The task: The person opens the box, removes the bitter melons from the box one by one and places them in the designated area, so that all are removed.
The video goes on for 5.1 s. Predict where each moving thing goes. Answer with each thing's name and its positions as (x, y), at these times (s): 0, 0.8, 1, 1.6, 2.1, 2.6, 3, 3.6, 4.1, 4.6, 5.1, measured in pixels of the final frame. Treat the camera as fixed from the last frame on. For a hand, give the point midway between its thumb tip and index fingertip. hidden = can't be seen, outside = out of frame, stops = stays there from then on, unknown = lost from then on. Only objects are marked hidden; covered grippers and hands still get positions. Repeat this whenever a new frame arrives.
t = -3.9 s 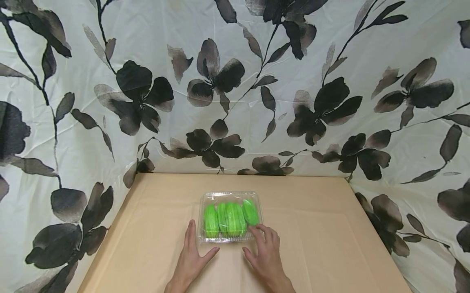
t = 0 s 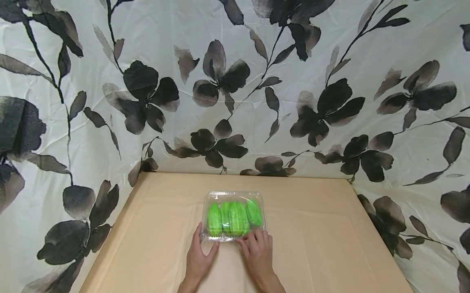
right hand: (240, 243) (246, 239) (252, 235) (255, 232) (257, 231) (261, 231) (263, 231) (264, 231) (264, 229) (265, 208) (260, 196)

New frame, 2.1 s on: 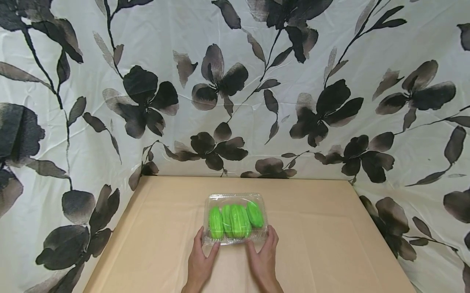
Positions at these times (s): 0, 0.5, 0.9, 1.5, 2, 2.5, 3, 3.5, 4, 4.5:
clear plastic clamshell box: (235, 218) (236, 218) (236, 218) (235, 218) (234, 217) (234, 217) (235, 212) (235, 208) stops
right hand: (258, 234) (261, 234) (264, 233) (265, 234) (264, 232) (266, 211) (261, 199) (262, 195) (263, 192) (262, 191)

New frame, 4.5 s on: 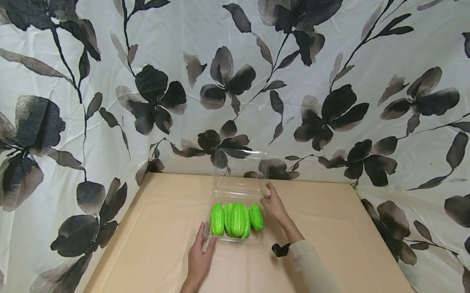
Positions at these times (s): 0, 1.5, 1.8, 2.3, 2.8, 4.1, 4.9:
green bitter melon: (238, 220) (238, 220) (238, 220) (238, 220) (239, 219) (239, 220) (247, 218)
right hand: (265, 191) (254, 200) (250, 203) (241, 212) (236, 219) (237, 223) (247, 223)

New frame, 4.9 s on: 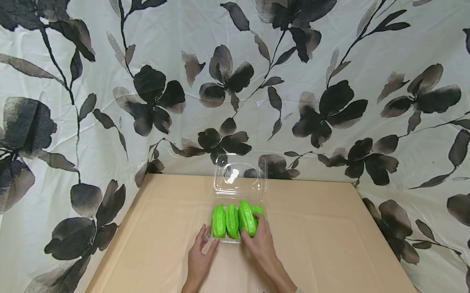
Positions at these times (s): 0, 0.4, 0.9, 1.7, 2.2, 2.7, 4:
green bitter melon: (248, 219) (254, 219) (267, 216) (279, 218) (279, 220) stops
right hand: (247, 223) (256, 224) (267, 223) (281, 225) stops

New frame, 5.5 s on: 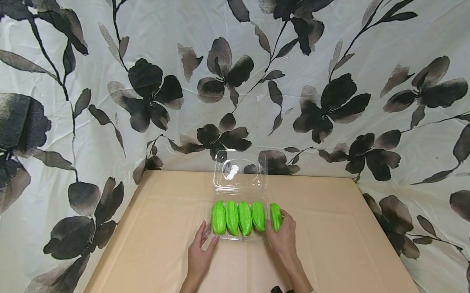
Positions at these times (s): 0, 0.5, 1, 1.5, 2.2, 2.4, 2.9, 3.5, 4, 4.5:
green bitter melon: (258, 216) (258, 216) (258, 216) (257, 215) (256, 214) (256, 214) (257, 213) (257, 212) (258, 211) (267, 211)
right hand: (274, 217) (267, 218) (259, 219) (257, 220) (257, 219) (258, 218) (258, 218) (260, 219) (261, 218) (270, 217)

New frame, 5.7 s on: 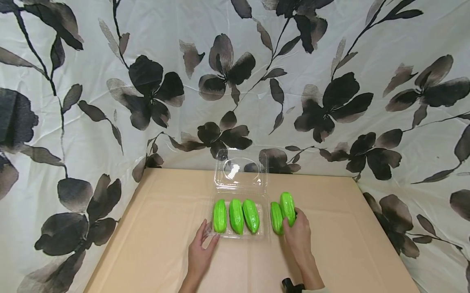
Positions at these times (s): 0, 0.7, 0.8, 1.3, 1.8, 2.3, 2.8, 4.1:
right hand: (291, 215) (292, 220) (292, 220) (292, 220) (293, 221) (293, 221) (292, 219) (275, 214)

